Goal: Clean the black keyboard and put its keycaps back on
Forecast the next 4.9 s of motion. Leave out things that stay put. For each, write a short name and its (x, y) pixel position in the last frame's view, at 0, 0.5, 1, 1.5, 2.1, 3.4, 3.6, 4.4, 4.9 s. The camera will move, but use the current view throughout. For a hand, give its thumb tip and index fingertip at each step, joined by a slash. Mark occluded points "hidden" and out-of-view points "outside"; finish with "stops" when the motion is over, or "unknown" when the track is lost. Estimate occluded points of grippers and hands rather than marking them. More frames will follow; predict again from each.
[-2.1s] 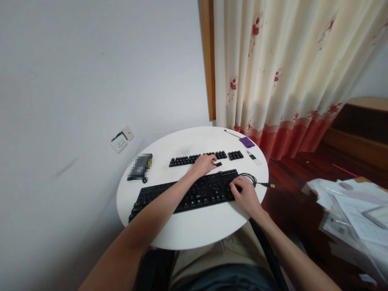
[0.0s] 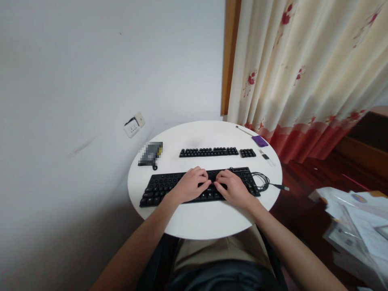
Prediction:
small black keycap: hidden hidden hidden hidden hidden (241, 158) (241, 158) (238, 179) (238, 181)
small black keycap: hidden hidden hidden hidden hidden (246, 158) (245, 158) (244, 179) (244, 180)
left hand: (210, 182)/(209, 188) (208, 175)/(211, 181) (212, 180)/(211, 188) (212, 180)/(211, 186) (214, 164)/(217, 162) (242, 157)/(243, 159) (241, 158)/(242, 159) (239, 180)/(240, 179) (239, 182)/(240, 183)
right hand: (215, 183)/(216, 189) (218, 179)/(218, 186) (215, 182)/(218, 190) (216, 182)/(217, 189) (286, 163)/(281, 158) (249, 158)/(246, 160) (248, 158)/(246, 160) (245, 179)/(242, 180) (247, 181)/(242, 182)

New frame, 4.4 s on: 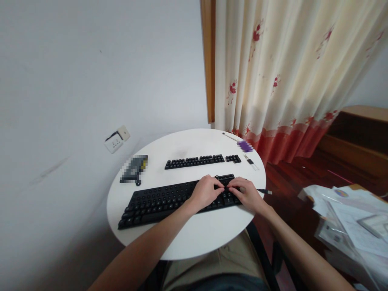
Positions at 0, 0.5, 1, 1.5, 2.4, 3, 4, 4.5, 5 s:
left hand: (224, 189)/(226, 188) (224, 192)/(226, 193) (226, 192)/(226, 195) (227, 193)/(225, 196) (226, 194)/(223, 199) (228, 186)/(224, 193) (236, 161)/(236, 159) (237, 163)/(237, 162) (238, 166)/(239, 166)
right hand: (229, 188)/(227, 189) (231, 190)/(227, 191) (230, 190)/(228, 194) (229, 190)/(229, 195) (229, 190)/(231, 196) (231, 189)/(229, 194) (243, 159)/(238, 157) (240, 163)/(237, 163) (244, 166)/(240, 166)

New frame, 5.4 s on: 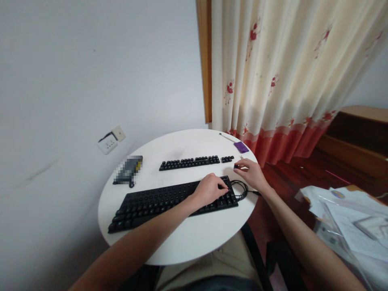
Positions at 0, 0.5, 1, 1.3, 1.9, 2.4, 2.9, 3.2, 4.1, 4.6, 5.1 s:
small black keycap: (236, 167) (233, 183) (232, 187) (232, 188) (230, 189) hidden hidden hidden hidden hidden hidden
left hand: (228, 189)/(229, 190) (227, 191)/(229, 193) (228, 193)/(229, 195) (228, 193)/(230, 195) (229, 193)/(229, 196) (228, 197)/(228, 198) (225, 189)/(227, 193) (228, 193)/(228, 197) (135, 192)/(138, 191) (119, 207)/(127, 203) (119, 209)/(128, 202)
right hand: (235, 169)/(235, 166) (233, 185)/(233, 180) (232, 191)/(231, 187) (233, 190)/(232, 188) (232, 191)/(228, 192) (232, 193)/(228, 193) (236, 191)/(230, 187) (234, 193)/(230, 192) (235, 194)/(231, 194) (233, 193)/(231, 187) (236, 194)/(233, 188)

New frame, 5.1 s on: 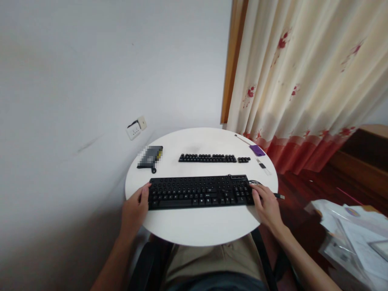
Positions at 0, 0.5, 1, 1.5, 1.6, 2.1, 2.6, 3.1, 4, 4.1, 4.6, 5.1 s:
black keyboard: (199, 192) (208, 193) (206, 195) (208, 194) (209, 193) (226, 193) stops
small black keycap: hidden hidden hidden hidden hidden (181, 161) (180, 161) (180, 163) (172, 168) (172, 175) (174, 187) (174, 189)
small black keycap: hidden hidden hidden hidden hidden hidden hidden (184, 163) (184, 174) (186, 177) (184, 186) (183, 186)
left hand: (146, 189)/(150, 185) (151, 191)/(157, 188) (163, 164)/(166, 162) (168, 172)/(171, 171) (171, 175)/(174, 174) (186, 169)/(188, 167) (180, 164)/(182, 160) (180, 165)/(182, 162) (170, 169)/(171, 168) (170, 176)/(172, 175) (172, 190)/(174, 188) (173, 191)/(176, 189)
right hand: (254, 192)/(250, 186) (262, 191)/(257, 186) (247, 179)/(244, 174) (207, 184)/(204, 177) (207, 186)/(205, 179) (220, 183)/(218, 177) (191, 166)/(189, 162) (186, 163)/(185, 164) (185, 174)/(184, 175) (186, 178)/(185, 180) (185, 188)/(183, 190) (184, 189)/(182, 189)

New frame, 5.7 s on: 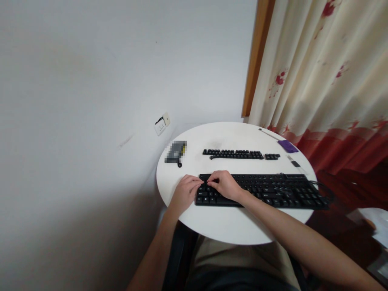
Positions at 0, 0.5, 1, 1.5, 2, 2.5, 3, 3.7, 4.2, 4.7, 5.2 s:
small black keycap: (211, 158) (211, 158) (211, 158) (211, 158) (211, 158) (210, 157) (211, 156) (209, 157) (207, 158) (212, 178) (212, 182)
small black keycap: hidden hidden hidden hidden hidden hidden hidden (214, 161) (212, 168) (221, 176) (218, 181)
left hand: (200, 184)/(205, 184) (201, 185)/(204, 188) (201, 185)/(203, 190) (200, 159)/(203, 160) (209, 150)/(210, 151) (212, 159)/(210, 156) (210, 158)/(209, 156) (209, 158)/(208, 157) (207, 161)/(208, 159) (210, 182)/(212, 181) (211, 185)/(211, 184)
right hand: (208, 184)/(207, 185) (207, 186)/(210, 191) (208, 186)/(211, 192) (215, 171)/(215, 177) (216, 170)/(216, 177) (216, 172)/(217, 179) (219, 162)/(218, 165) (215, 160)/(215, 163) (213, 168)/(213, 169) (222, 178)/(222, 180) (219, 183)/(217, 184)

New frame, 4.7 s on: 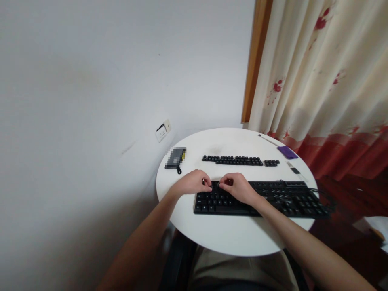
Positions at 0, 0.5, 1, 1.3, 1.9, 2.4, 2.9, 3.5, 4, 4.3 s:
small black keycap: (220, 184) (217, 189) (216, 190) (216, 190) hidden hidden hidden hidden hidden hidden
left hand: (209, 189)/(211, 189) (210, 192)/(210, 192) (211, 192)/(210, 192) (210, 190)/(209, 193) (219, 204)/(215, 191) (223, 208)/(215, 192) (211, 198)/(212, 188) (218, 203)/(218, 193) (219, 203)/(218, 193) (211, 183)/(213, 179)
right hand: (220, 185)/(221, 188) (217, 190)/(216, 191) (217, 192)/(216, 193) (218, 193)/(217, 194) (214, 189)/(217, 195) (215, 191)/(218, 198) (219, 181)/(222, 191) stops

